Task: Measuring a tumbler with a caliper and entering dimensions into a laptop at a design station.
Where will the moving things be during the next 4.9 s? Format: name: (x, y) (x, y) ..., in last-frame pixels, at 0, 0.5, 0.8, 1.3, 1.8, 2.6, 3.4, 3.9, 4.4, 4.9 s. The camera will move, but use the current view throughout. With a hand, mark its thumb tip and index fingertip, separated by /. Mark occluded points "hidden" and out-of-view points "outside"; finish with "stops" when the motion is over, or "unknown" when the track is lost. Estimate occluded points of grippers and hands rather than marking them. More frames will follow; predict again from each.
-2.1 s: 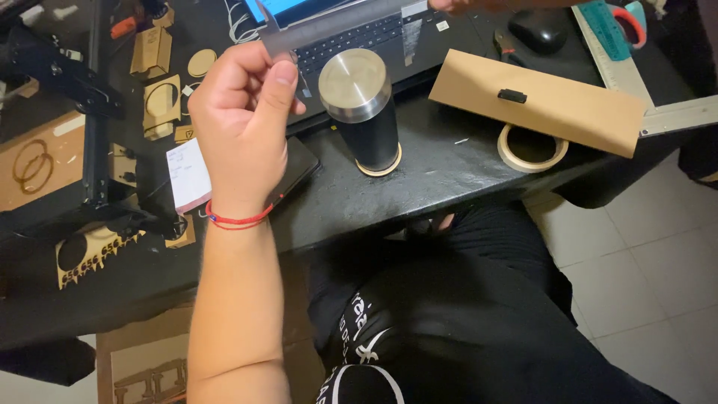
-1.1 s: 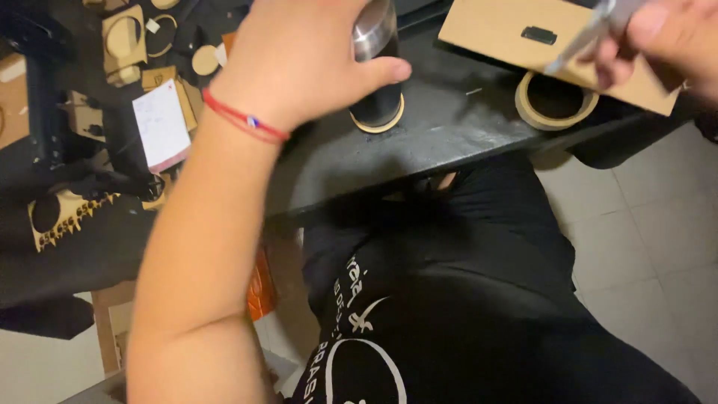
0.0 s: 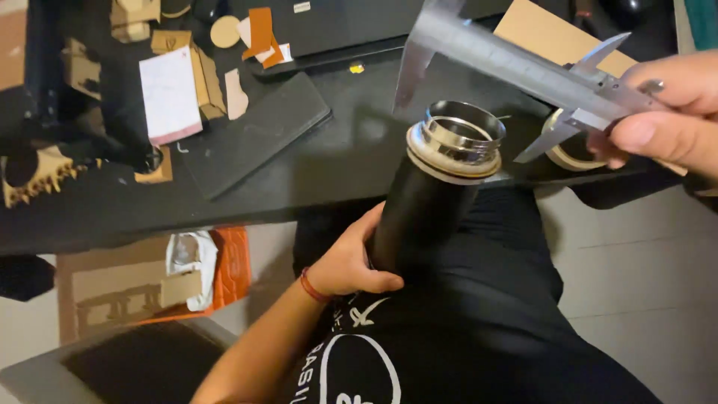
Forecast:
black steel tumbler: (435, 193) (429, 199) (426, 201) (428, 202) (427, 204) (415, 210) (431, 211) (424, 210) (423, 208) (423, 186)
metal vernier caliper: (533, 76) (489, 101) (484, 107) (477, 110) (468, 124) (457, 126) (488, 117) (477, 118) (474, 115) (476, 97)
left hand: (401, 281)/(409, 202) (393, 287)/(403, 204) (390, 290)/(400, 205) (391, 287)/(401, 208) (390, 288)/(400, 207) (389, 287)/(402, 216) (390, 294)/(396, 211) (387, 297)/(397, 215) (387, 296)/(397, 212) (386, 273)/(391, 183)
right hand: (608, 127)/(593, 145) (553, 131)/(562, 150) (547, 129)/(580, 158) (542, 132)/(555, 155) (530, 145)/(560, 168) (534, 141)/(577, 162) (546, 147)/(562, 163) (546, 151)/(554, 160) (546, 145)/(545, 150) (546, 123)/(560, 124)

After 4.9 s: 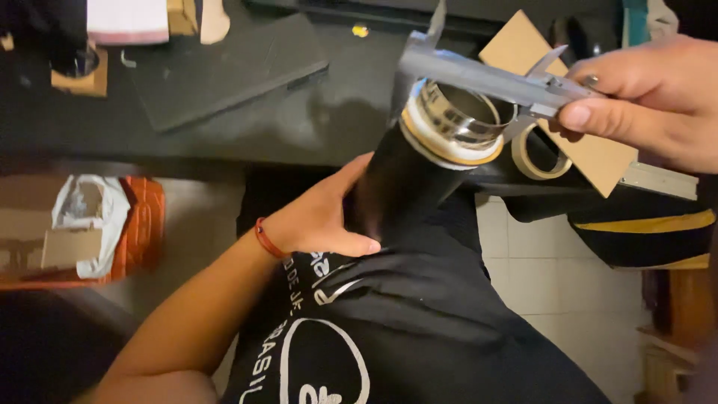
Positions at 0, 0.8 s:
black steel tumbler: (426, 163) (419, 80)
metal vernier caliper: (499, 84) (469, 40)
left hand: (375, 245)/(392, 155) (393, 147)/(392, 67)
right hand: (562, 119)/(566, 125) (536, 59)/(577, 71)

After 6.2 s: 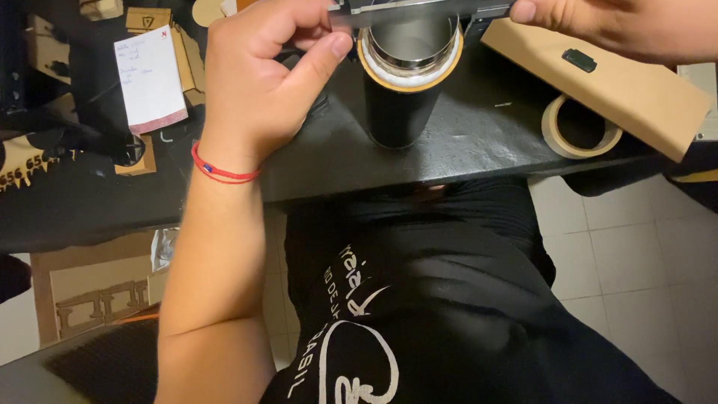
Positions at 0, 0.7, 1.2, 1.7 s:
metal vernier caliper: (432, 9) (433, 10) (432, 10) (456, 2)

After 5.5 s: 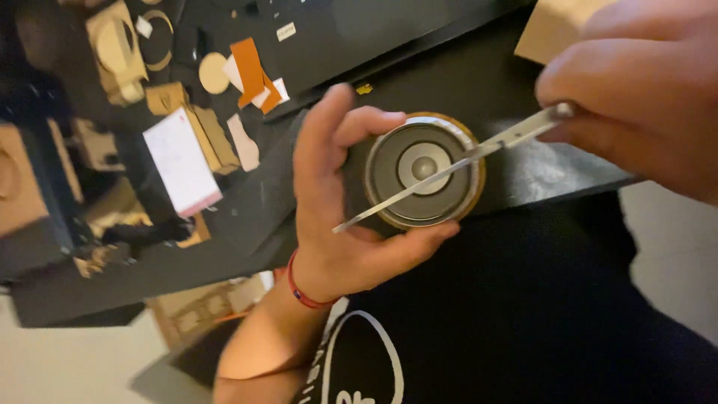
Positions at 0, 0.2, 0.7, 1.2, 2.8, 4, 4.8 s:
black steel tumbler: (424, 171) (399, 182) (406, 203) (401, 216) (427, 208) (403, 210) (403, 210)
metal vernier caliper: (466, 160) (512, 151) (582, 237) hidden outside (448, 205) (451, 226)
left hand: (446, 231)/(338, 94) (433, 248)/(342, 105) (440, 251)/(350, 143) (422, 256)/(331, 150) (410, 240)/(385, 159) (343, 232)/(339, 225) (316, 251)/(335, 241)
right hand: (539, 131)/(564, 112) (568, 147)/(622, 126) (658, 219)/(630, 175) unknown

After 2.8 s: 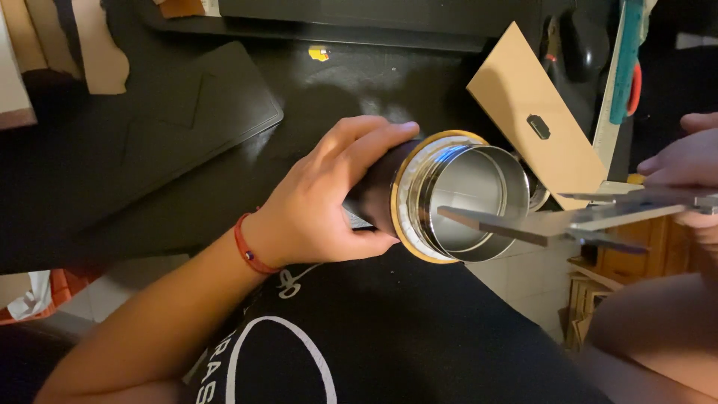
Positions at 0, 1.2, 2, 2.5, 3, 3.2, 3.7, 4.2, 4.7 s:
black steel tumbler: (435, 196) (466, 193) stops
metal vernier caliper: (600, 218) (522, 195) (522, 217) (536, 207) (526, 188) (520, 180) (529, 175) (530, 173) (548, 168)
left hand: (395, 229)/(411, 130) (411, 205)/(418, 194) (392, 225)/(414, 214) (377, 217)/(396, 218) (398, 221)/(413, 190) (419, 226)/(422, 186) (412, 235)/(413, 193) (408, 229)/(409, 193) (400, 227)/(403, 202)
right hand: (647, 199)/(647, 177) (594, 196)/(573, 170) (600, 219)/(569, 187) (610, 201)/(583, 174) (589, 182)/(571, 168) (571, 157)/(614, 188) (607, 182)/(578, 180) (596, 177)/(572, 164) (603, 168)/(585, 160)

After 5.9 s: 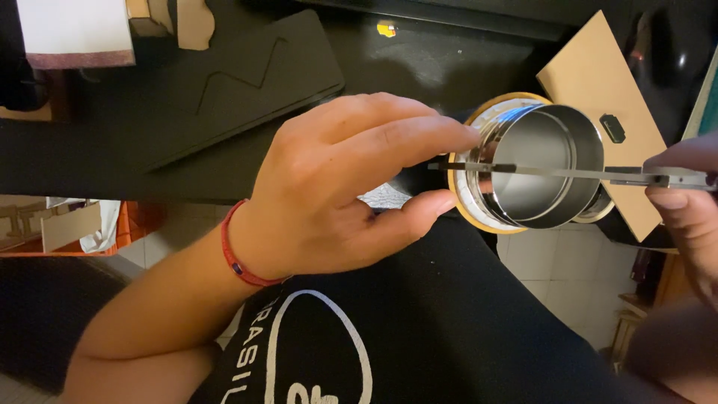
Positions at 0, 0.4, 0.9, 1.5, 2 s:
metal vernier caliper: (589, 174) (578, 173) (586, 164) (582, 151) (686, 44)
left hand: (456, 185)/(465, 141) (456, 183)/(471, 136) (453, 153)/(460, 139) (452, 134)/(463, 120) (480, 135)/(474, 18)
right hand: (663, 174)/(640, 177) (659, 182)/(634, 201) (655, 179)/(643, 152) (626, 171)/(628, 181) outside

